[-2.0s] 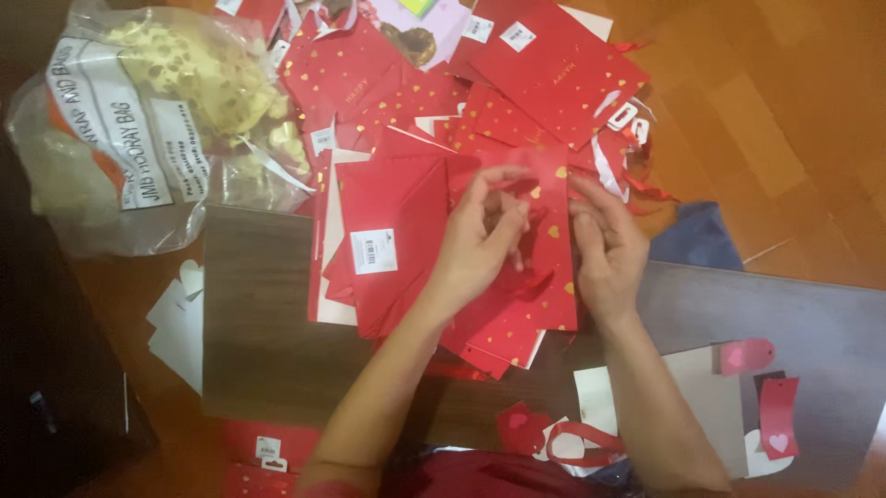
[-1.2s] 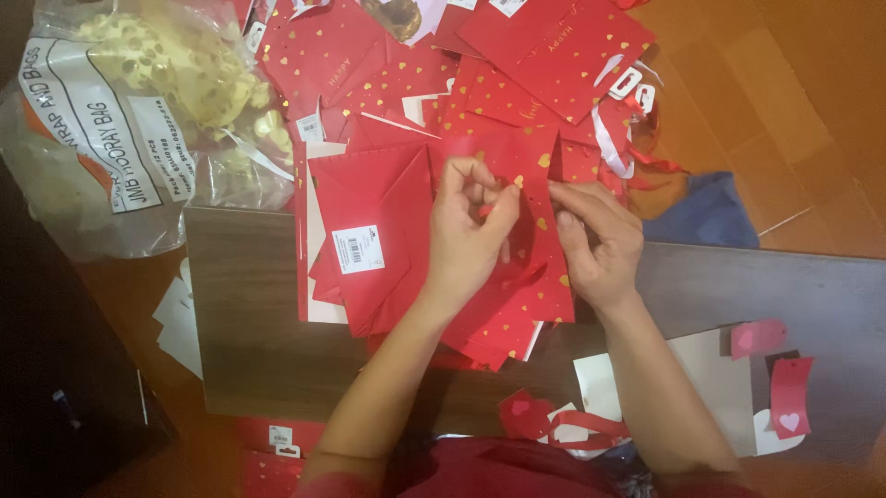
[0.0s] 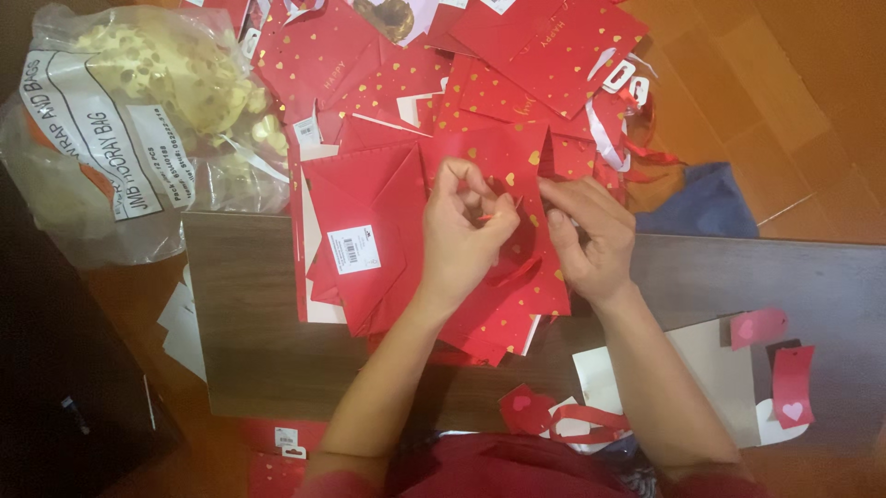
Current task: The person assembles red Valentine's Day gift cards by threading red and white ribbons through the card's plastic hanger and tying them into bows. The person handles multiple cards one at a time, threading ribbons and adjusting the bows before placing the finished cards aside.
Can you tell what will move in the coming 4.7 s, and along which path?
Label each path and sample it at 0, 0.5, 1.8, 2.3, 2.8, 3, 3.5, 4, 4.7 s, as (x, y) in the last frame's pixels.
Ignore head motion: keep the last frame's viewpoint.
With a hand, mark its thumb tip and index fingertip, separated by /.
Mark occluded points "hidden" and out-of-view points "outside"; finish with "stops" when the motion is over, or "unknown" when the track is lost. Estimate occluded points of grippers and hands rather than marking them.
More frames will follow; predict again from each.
red gift bag with gold hearts: (440, 227) (440, 231) (439, 229) (433, 231) (437, 232) (437, 231) (438, 231) (434, 231) (622, 67)
left hand: (510, 199)/(480, 192) (517, 187)/(492, 175) (524, 211)/(526, 183) (519, 202)/(515, 203) (519, 204)/(526, 222) (518, 199)/(502, 211) (511, 199)/(504, 189) (519, 205)/(516, 193) (548, 227)/(540, 220)
right hand: (552, 209)/(544, 182) (554, 206)/(547, 187) (587, 172)/(589, 167) (585, 176)/(584, 172) (591, 173)/(591, 168) (630, 162)/(629, 159) (653, 162)/(637, 164) (553, 222)/(561, 222) (701, 141)/(702, 132)

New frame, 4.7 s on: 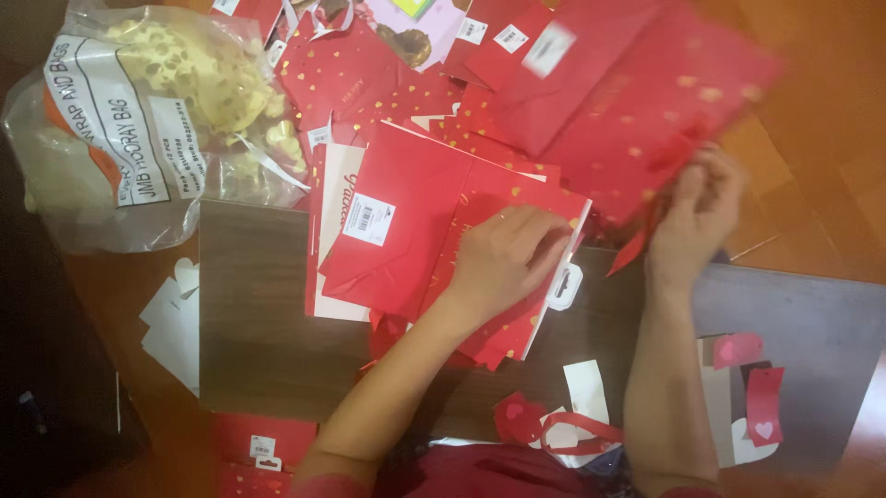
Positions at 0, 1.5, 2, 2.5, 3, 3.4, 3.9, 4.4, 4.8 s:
red gift bag with gold hearts: (630, 104) (560, 136) stops
red satin ribbon: (579, 426) (563, 448) (578, 350) (637, 389) (637, 389) (637, 389) hidden hidden hidden
red satin ribbon: (365, 368) (365, 368) (365, 368) (365, 368) (365, 368) (474, 366) (527, 260) (481, 202) (500, 196)
white ribbon: (464, 443) (464, 443) (464, 443) (464, 443) (464, 443) (558, 397) (587, 332) (570, 231) (577, 223)
red heart gift tags: (518, 418) (518, 418) (518, 418) (515, 389) (515, 361) stops
white gift tags: (579, 404) (579, 404) (579, 404) (586, 353) (581, 334) stops
left hand: (563, 237)/(556, 230) (551, 301)/(550, 249) (560, 292)/(560, 245) (552, 275)/(554, 246) (551, 282)/(557, 246) (542, 277)/(558, 239) (545, 283)/(536, 211) (452, 195)/(477, 188) (447, 173)/(485, 180)
right hand: (695, 173)/(695, 165) (565, 466)/(547, 400) (580, 350)/(580, 317) (528, 419)/(509, 377) (467, 461)/(441, 416) (479, 403)/(467, 387) (557, 226)/(562, 221) (577, 217)/(575, 218) (582, 219)/(579, 218)

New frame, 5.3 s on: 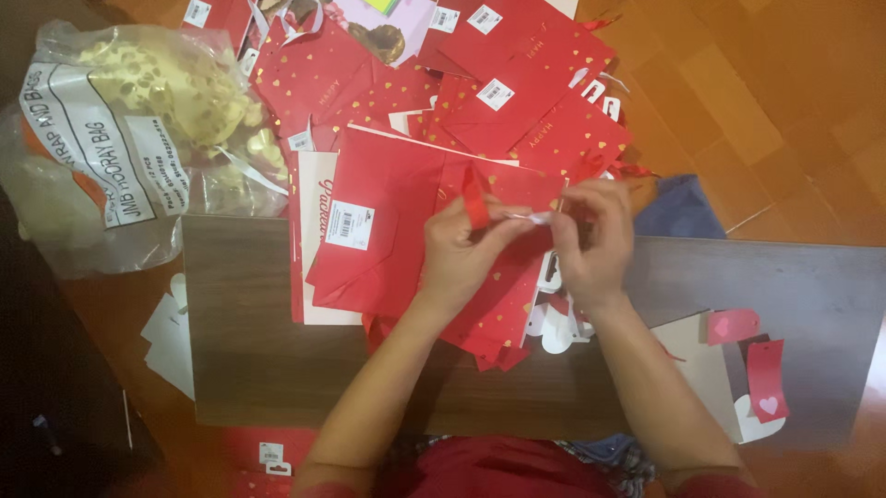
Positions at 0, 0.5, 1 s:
red satin ribbon: (475, 198) (503, 202) (580, 210)
white ribbon: (540, 219) (560, 292) (576, 275)
left hand: (523, 221)/(525, 208) (539, 243)/(534, 215) (532, 255)/(506, 257)
right hand: (558, 214)/(568, 199) (559, 215)/(565, 208) (606, 183)/(604, 182)

